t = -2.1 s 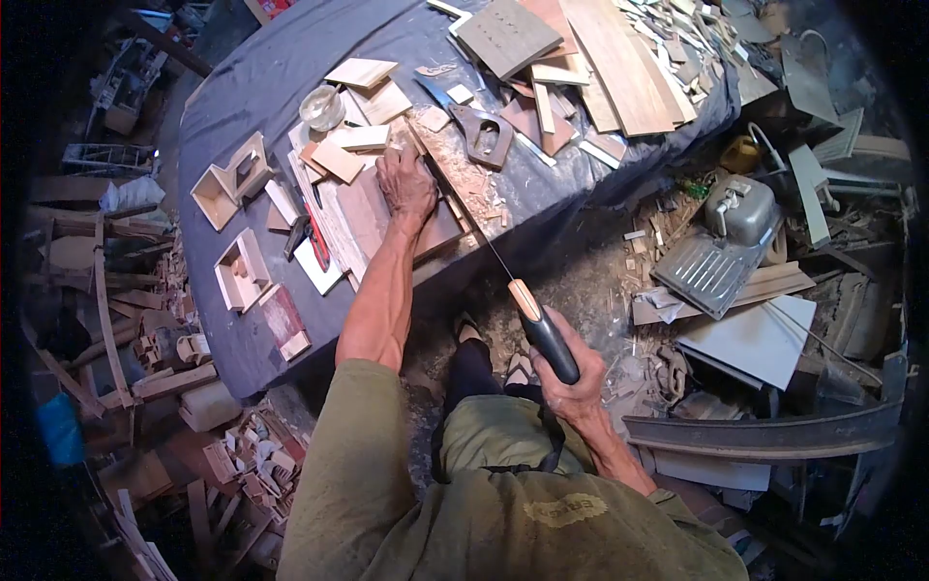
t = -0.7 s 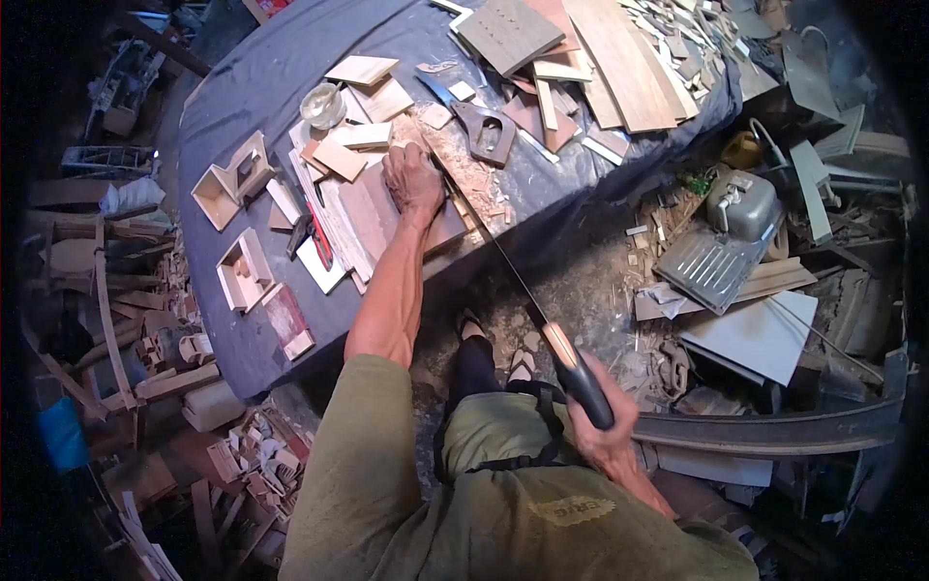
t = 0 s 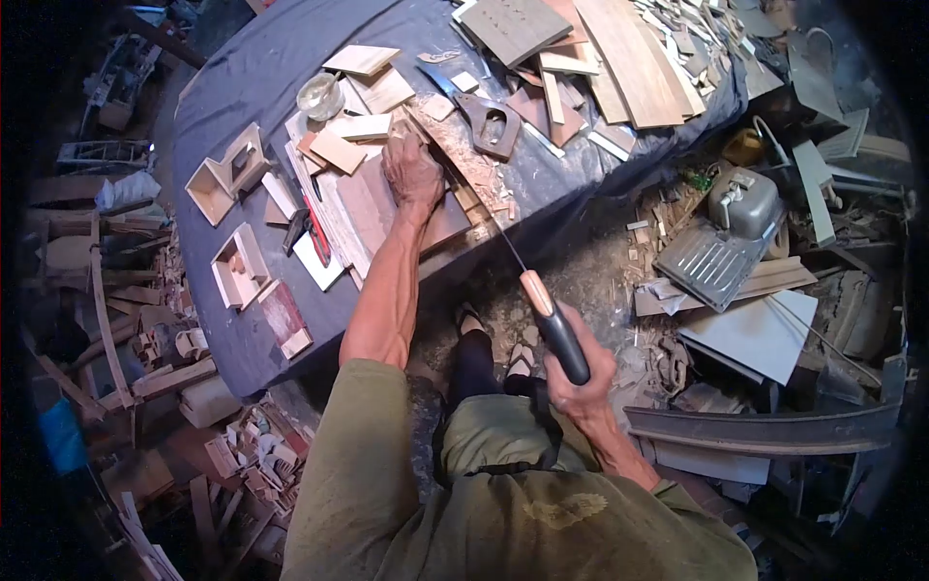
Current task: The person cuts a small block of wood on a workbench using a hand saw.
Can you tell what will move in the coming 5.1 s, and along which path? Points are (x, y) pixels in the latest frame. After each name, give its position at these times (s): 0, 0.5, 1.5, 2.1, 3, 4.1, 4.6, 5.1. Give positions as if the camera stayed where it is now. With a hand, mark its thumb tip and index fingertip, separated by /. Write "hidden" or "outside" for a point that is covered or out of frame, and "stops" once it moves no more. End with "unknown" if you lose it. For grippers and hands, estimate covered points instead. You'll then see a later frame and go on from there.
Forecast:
large hand saw with black and orange handle: (505, 244) (511, 244) (563, 332) (552, 281) (543, 249) (523, 247) (519, 258) (536, 268)
small pale wood block: (406, 126) (406, 126) (438, 165) stops
left hand: (422, 149)/(420, 143) (422, 148)/(420, 143) (424, 151)/(419, 146) (446, 175)/(424, 141) (446, 193)/(425, 151) (445, 189)/(433, 154) (442, 186)/(430, 157) (444, 178)/(430, 163)
right hand: (554, 352)/(562, 302) (560, 350)/(569, 306) (619, 442)/(632, 410) (621, 382)/(611, 352) (597, 361)/(609, 316) (568, 344)/(581, 298) (567, 360)/(578, 316) (582, 378)/(597, 334)

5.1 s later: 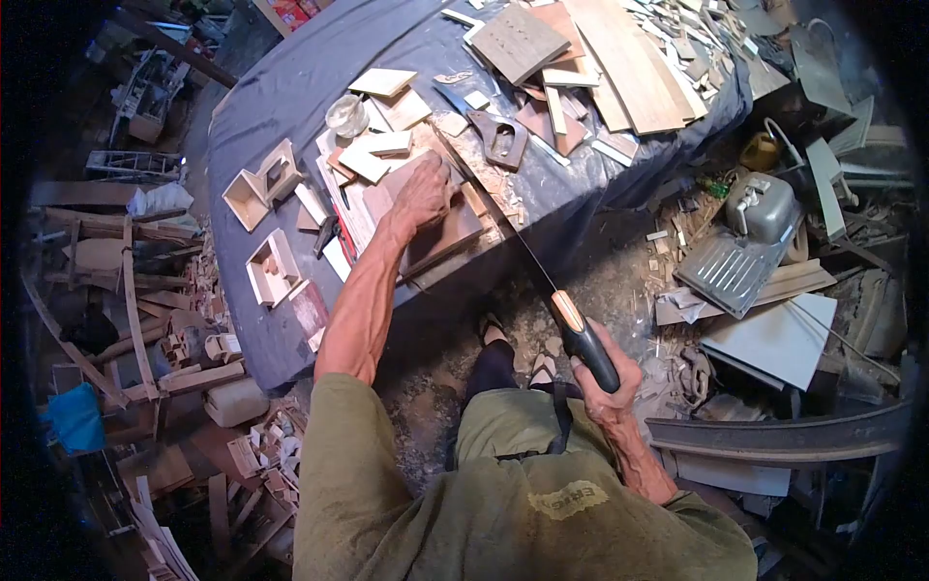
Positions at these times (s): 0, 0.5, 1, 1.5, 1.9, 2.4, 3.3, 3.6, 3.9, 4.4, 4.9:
large hand saw with black and orange handle: (533, 259) (520, 222) (500, 197) (524, 255) (535, 251) (543, 248) (527, 253) (524, 255) (512, 243) (503, 234) (500, 235)
small pale wood block: (449, 174) (434, 142) (424, 126) (442, 175) (441, 171) (444, 171) (426, 144) stops
left hand: (457, 187)/(445, 173) (443, 158)/(437, 154) (421, 142)/(423, 135) (434, 198)/(438, 176) (449, 190)/(419, 147) (412, 160)/(402, 155) (436, 156)/(429, 153) (437, 159)/(431, 155) (436, 155)/(432, 152) (435, 158)/(428, 138) (436, 154)/(433, 150)
right hand: (577, 362)/(591, 319) (571, 331)/(583, 284) (550, 299)/(564, 256) (568, 352)/(582, 312) (579, 353)/(593, 312) (584, 353)/(598, 310) (575, 351)/(588, 309) (570, 356)/(582, 313) (553, 342)/(566, 297) (543, 328)/(554, 281) (542, 333)/(556, 286)

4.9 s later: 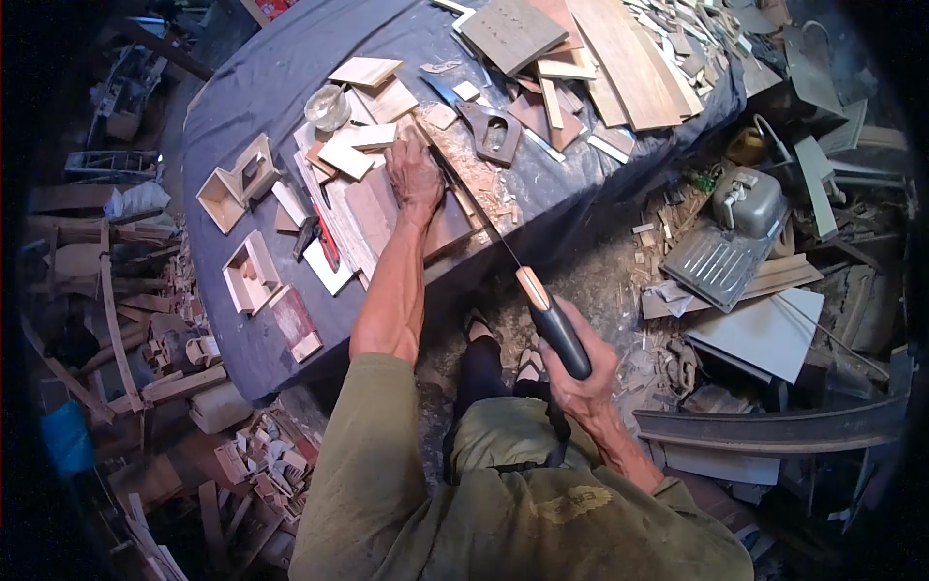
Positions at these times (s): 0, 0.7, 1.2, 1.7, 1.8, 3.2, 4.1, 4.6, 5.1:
large hand saw with black and orange handle: (502, 243) (519, 261) (528, 279) (510, 259) (504, 248) (511, 250) (500, 243) (502, 262) (499, 250)
right hand: (548, 348)/(564, 298) (566, 363)/(575, 321) (576, 384)/(587, 343) (562, 367)/(573, 321) (558, 362)/(569, 311) (563, 360)/(572, 311) (556, 349)/(562, 303) (563, 368)/(568, 323) (554, 355)/(564, 310)

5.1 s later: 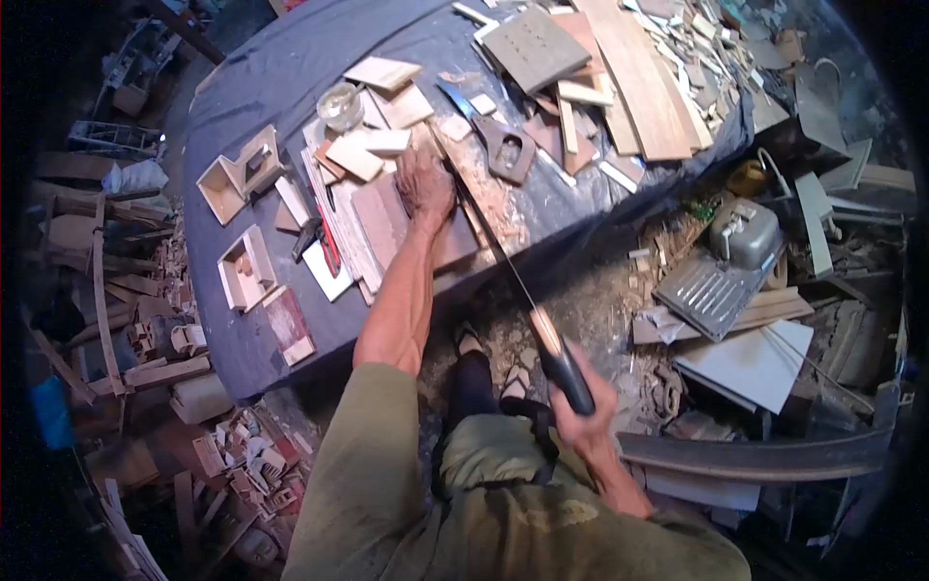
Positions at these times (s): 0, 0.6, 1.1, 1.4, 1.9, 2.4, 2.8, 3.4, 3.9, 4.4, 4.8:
large hand saw with black and orange handle: (517, 276) (518, 275) (569, 243) (566, 195) (576, 143) (526, 139) (512, 151) (481, 136) (481, 136) (492, 143) (518, 136)
small hand saw with brown wooden handle: (491, 134) (491, 134) (491, 134) (491, 134) (485, 126) (481, 144) (493, 167) (500, 184) (568, 196) (577, 190) (588, 203)
small pale wood block: (425, 142) (426, 144) (450, 183) (437, 174) (437, 174) (437, 174) (437, 174) (437, 174) (446, 183) stops
left hand: (439, 164)/(431, 148) (432, 156)/(429, 152) (435, 158)/(429, 158) (476, 154)/(468, 136) (505, 151)/(486, 140) (491, 170)/(470, 152) (489, 214)/(477, 193) (497, 228)/(487, 211) (458, 209)/(439, 167) (450, 207)/(441, 171) (449, 207)/(439, 169)
right hand: (558, 382)/(572, 338) (555, 376)/(566, 335) (609, 359)/(623, 318) (627, 299)/(620, 293) (642, 244)/(646, 261) (584, 211)/(588, 225) (564, 207)/(555, 228) (528, 193)/(515, 200) (521, 265)/(522, 224) (519, 264)/(532, 233) (547, 249)/(550, 217)

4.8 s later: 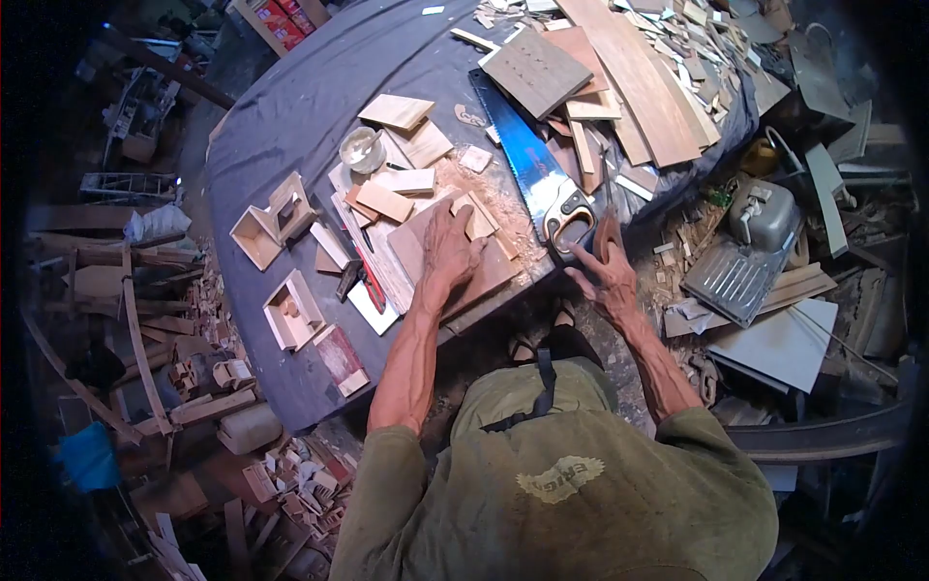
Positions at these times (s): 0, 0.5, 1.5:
small hand saw with brown wooden handle: (608, 221) (564, 258) (508, 251)
right hand: (575, 272)/(574, 244) (590, 284)/(588, 271) (531, 276)/(533, 259)

